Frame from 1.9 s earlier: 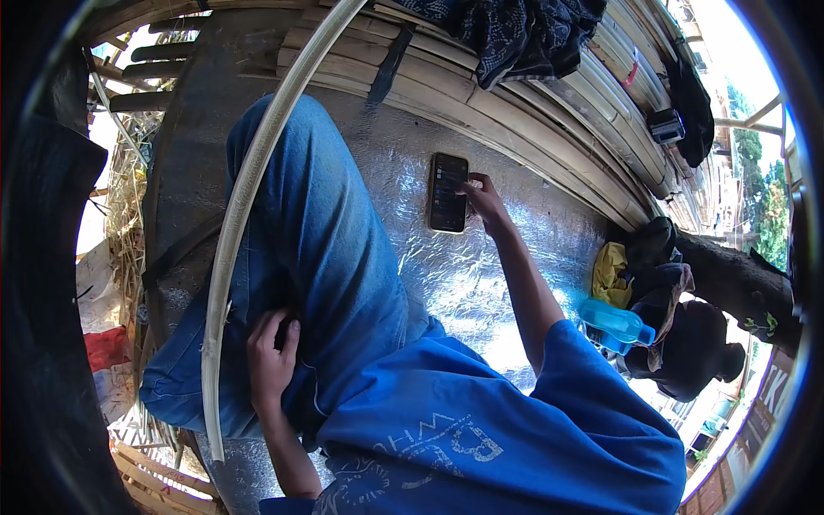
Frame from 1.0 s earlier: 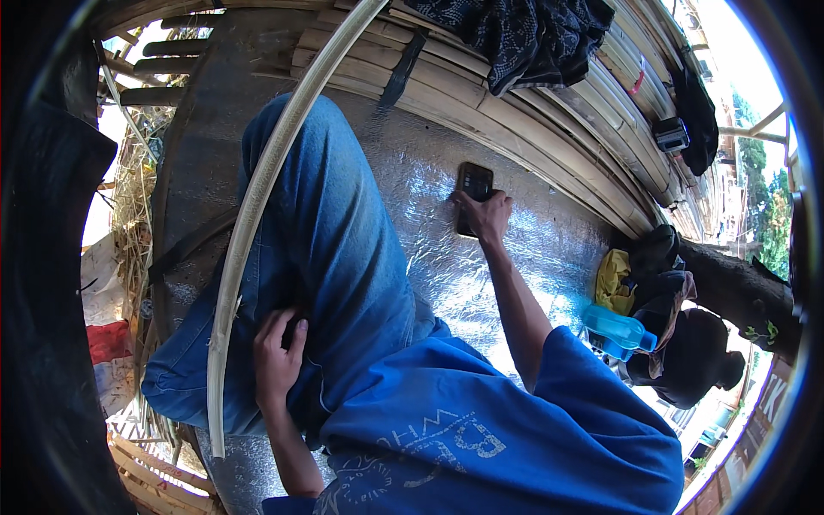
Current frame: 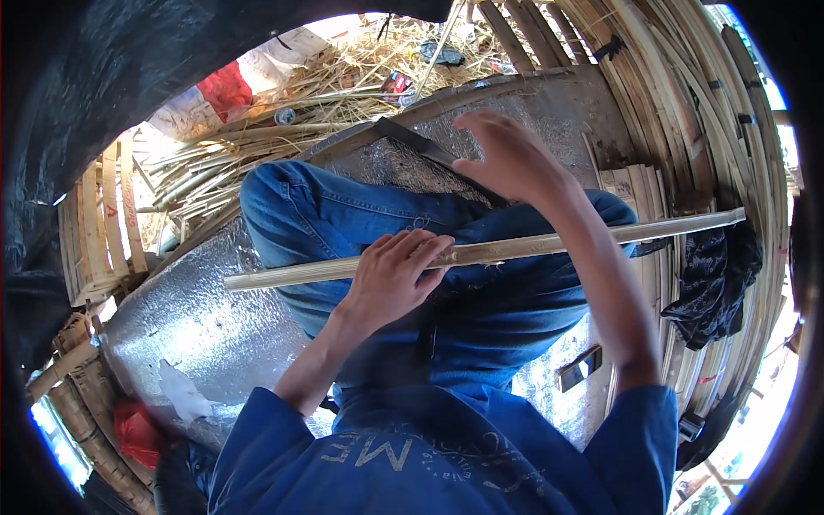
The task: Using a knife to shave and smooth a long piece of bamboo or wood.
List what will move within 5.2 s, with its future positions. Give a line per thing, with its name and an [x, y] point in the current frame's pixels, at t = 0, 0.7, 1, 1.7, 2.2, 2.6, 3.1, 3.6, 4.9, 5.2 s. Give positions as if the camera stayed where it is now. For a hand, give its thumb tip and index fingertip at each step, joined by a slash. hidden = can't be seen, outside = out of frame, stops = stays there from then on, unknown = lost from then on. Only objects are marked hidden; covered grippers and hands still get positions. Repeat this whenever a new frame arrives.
long bamboo strip: [463, 255] [383, 225] [385, 201] [390, 200] [385, 186] [380, 182] [383, 179] [384, 178] [383, 143] [384, 144]
large knife with metal handle: [444, 158] [473, 73] [449, 217] [420, 206] [437, 172] [443, 148] [440, 137] [442, 138] [428, 162] [426, 137]
left hand: [444, 265]/[447, 240] [385, 233]/[372, 217] [385, 209]/[373, 196] [379, 208]/[374, 204] [381, 199]/[375, 196] [384, 188]/[371, 180] [383, 192]/[372, 179] [386, 188]/[378, 182] [384, 163]/[378, 174] [381, 165]/[377, 172]
right hand: [462, 161]/[467, 123] [474, 99]/[493, 101] [463, 219]/[441, 207] [423, 218]/[432, 198] [447, 183]/[448, 169] [422, 153]/[438, 141] [426, 118]/[437, 130] [421, 122]/[436, 133] [391, 160]/[417, 150] [404, 137]/[418, 133]

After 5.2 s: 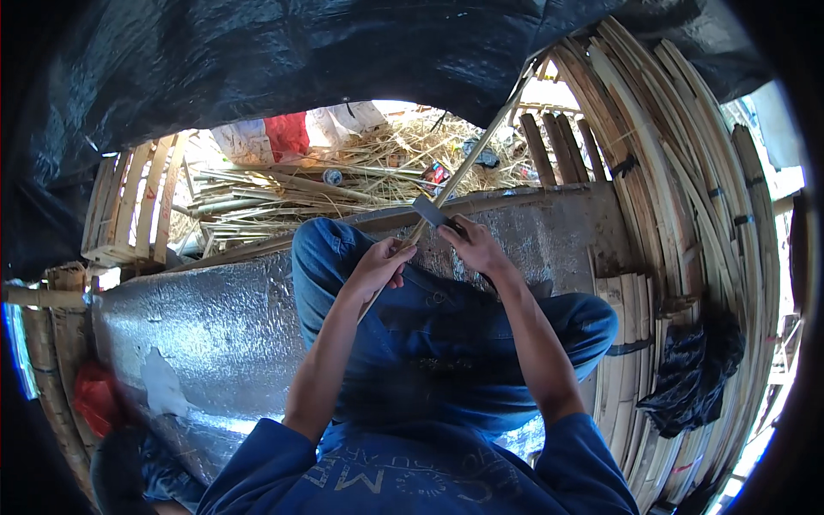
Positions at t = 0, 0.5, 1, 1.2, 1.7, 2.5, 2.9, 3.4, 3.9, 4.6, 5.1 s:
large knife with metal handle: [457, 232] [449, 246] [448, 258] [448, 259] [459, 245] [440, 255] [433, 259] [454, 243] [446, 262] [467, 240] [454, 259]
right hand: [440, 228]/[450, 226] [436, 246]/[439, 237] [435, 258]/[440, 253] [433, 255]/[441, 250] [443, 237]/[450, 236] [425, 255]/[431, 247] [419, 259]/[425, 251] [437, 240]/[445, 236] [429, 260]/[437, 255] [450, 236]/[457, 230] [436, 256]/[445, 250]

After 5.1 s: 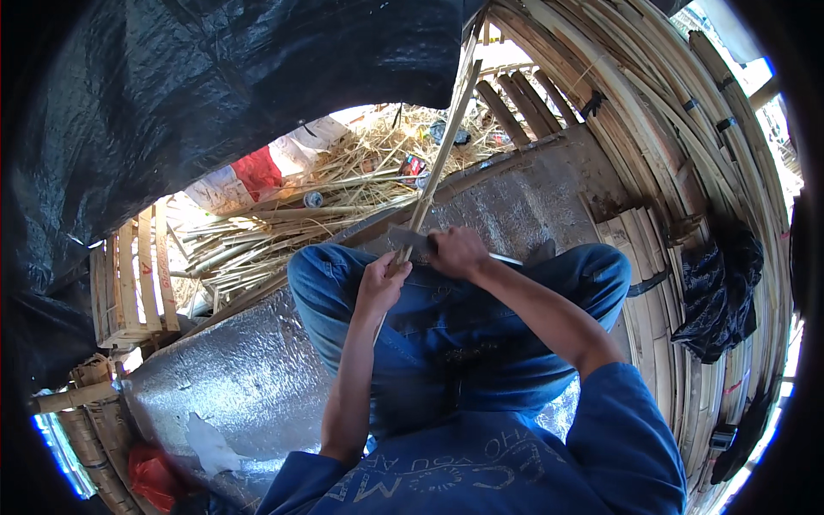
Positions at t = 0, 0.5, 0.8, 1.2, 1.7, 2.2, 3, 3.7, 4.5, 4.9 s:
long bamboo strip: [413, 229] [416, 238] [417, 238] [410, 241] [355, 258] [379, 306] [381, 295] [347, 297] [349, 309] [304, 298]
large knife with metal handle: [448, 247] [472, 200] [466, 209] [467, 189] [534, 250] [496, 350] [484, 369] [453, 368] [458, 328] [532, 334]
left hand: [410, 262]/[409, 264] [413, 267]/[412, 268] [415, 266]/[413, 267] [412, 261]/[410, 255] [354, 295]/[337, 268] [383, 317]/[381, 303] [280, 353]/[245, 361] [183, 326]/[193, 320] [243, 327]/[250, 321] [140, 306]/[141, 289]
right hand: [429, 249]/[436, 241] [447, 210]/[457, 205] [442, 217]/[452, 214] [454, 187]/[467, 192] [522, 215]/[517, 213] [487, 340]/[472, 321] [486, 388]/[470, 338] [477, 398]/[458, 356] [475, 352]/[472, 342] [555, 404]/[539, 355]

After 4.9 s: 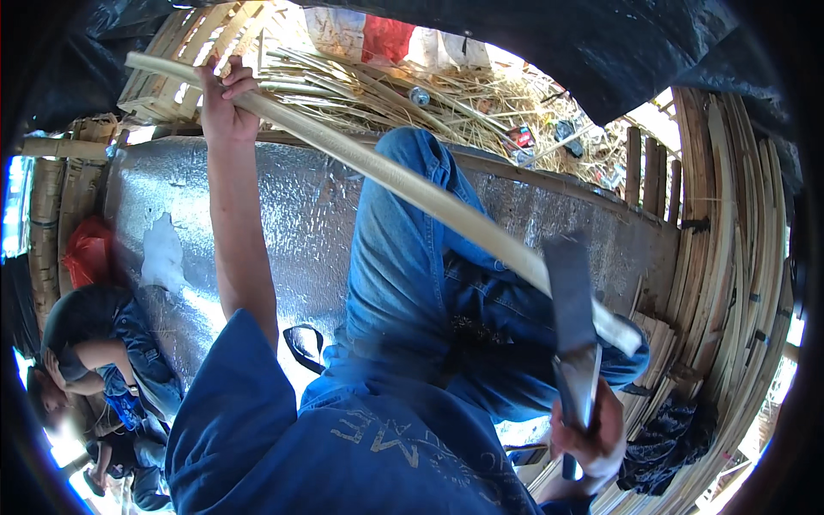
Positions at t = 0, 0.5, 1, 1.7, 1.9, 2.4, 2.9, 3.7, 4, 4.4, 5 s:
long bamboo strip: [386, 174] [374, 183] [385, 199] [387, 201] [388, 204] [387, 210] [385, 217] [391, 214] stops
large knife with metal handle: [577, 360] [471, 362] [469, 370] [480, 379] [478, 374] [482, 387] [479, 387] [471, 372] [457, 345] [456, 344] [472, 382]
left hand: [198, 71]/[213, 55] [342, 117]/[355, 113] [346, 117]/[357, 125] [352, 116]/[364, 121] [354, 115]/[364, 125] [351, 118]/[361, 128] stops
right hand: [554, 431]/[567, 381] [477, 397]/[482, 376] [476, 400]/[482, 381] [483, 411]/[488, 411] [482, 401]/[489, 397] [488, 406]/[489, 404] [485, 410]/[490, 407] [476, 394]/[480, 398] [456, 382]/[471, 372] [456, 395]/[461, 375] [473, 417]/[476, 406]

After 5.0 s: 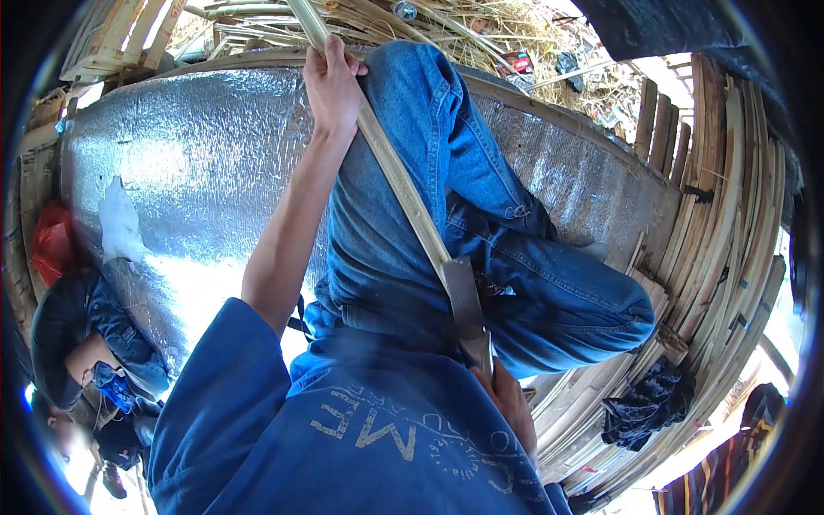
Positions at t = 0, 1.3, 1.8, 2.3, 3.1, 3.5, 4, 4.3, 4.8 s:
long bamboo strip: [380, 144] [381, 155] [380, 157] [382, 159] [376, 146] [368, 131] [355, 19] outside outside
large knife with metal handle: [474, 342] [481, 349] [475, 337] [481, 351] [462, 314] [507, 329] [574, 279] [633, 232] [562, 41]
left hand: [329, 36]/[346, 49] [327, 34]/[337, 47] [329, 39]/[340, 52] [326, 36]/[338, 49] [328, 38]/[343, 51] [327, 31]/[340, 39] outside unknown
right hand: [476, 382]/[478, 367] [477, 381]/[486, 364] [471, 376]/[475, 358] [475, 383]/[477, 367] [458, 348]/[462, 339] [489, 360]/[500, 351] [538, 314]/[557, 289] [594, 274]/[616, 231] [516, 36]/[521, 35]

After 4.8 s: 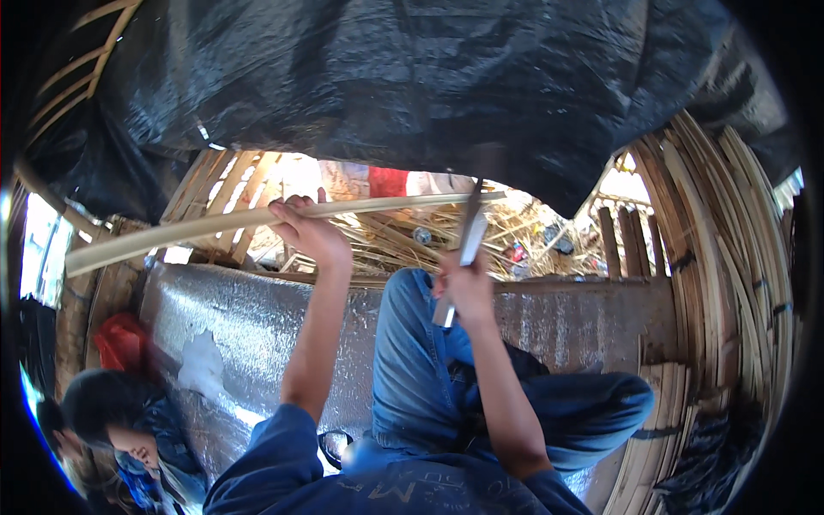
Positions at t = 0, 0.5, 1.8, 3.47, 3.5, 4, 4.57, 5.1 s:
long bamboo strip: [309, 211] [334, 236] [384, 188] [529, 280] [517, 288] [493, 318] stops
large knife with metal handle: [470, 241] [478, 256] [575, 309] [594, 301] [589, 292] [529, 327] [536, 327] [537, 326]
left hand: [272, 208]/[281, 201] [330, 228]/[345, 228] [309, 173]/[322, 169] [494, 306]/[500, 303] [488, 309]/[493, 313] [497, 327]/[484, 334] stops
right hand: [442, 252]/[450, 248] [458, 278]/[464, 272] [550, 341]/[561, 329] [582, 315]/[595, 302] [580, 301]/[592, 286] [521, 331]/[531, 319] [524, 329]/[531, 321] [528, 323]/[534, 316]

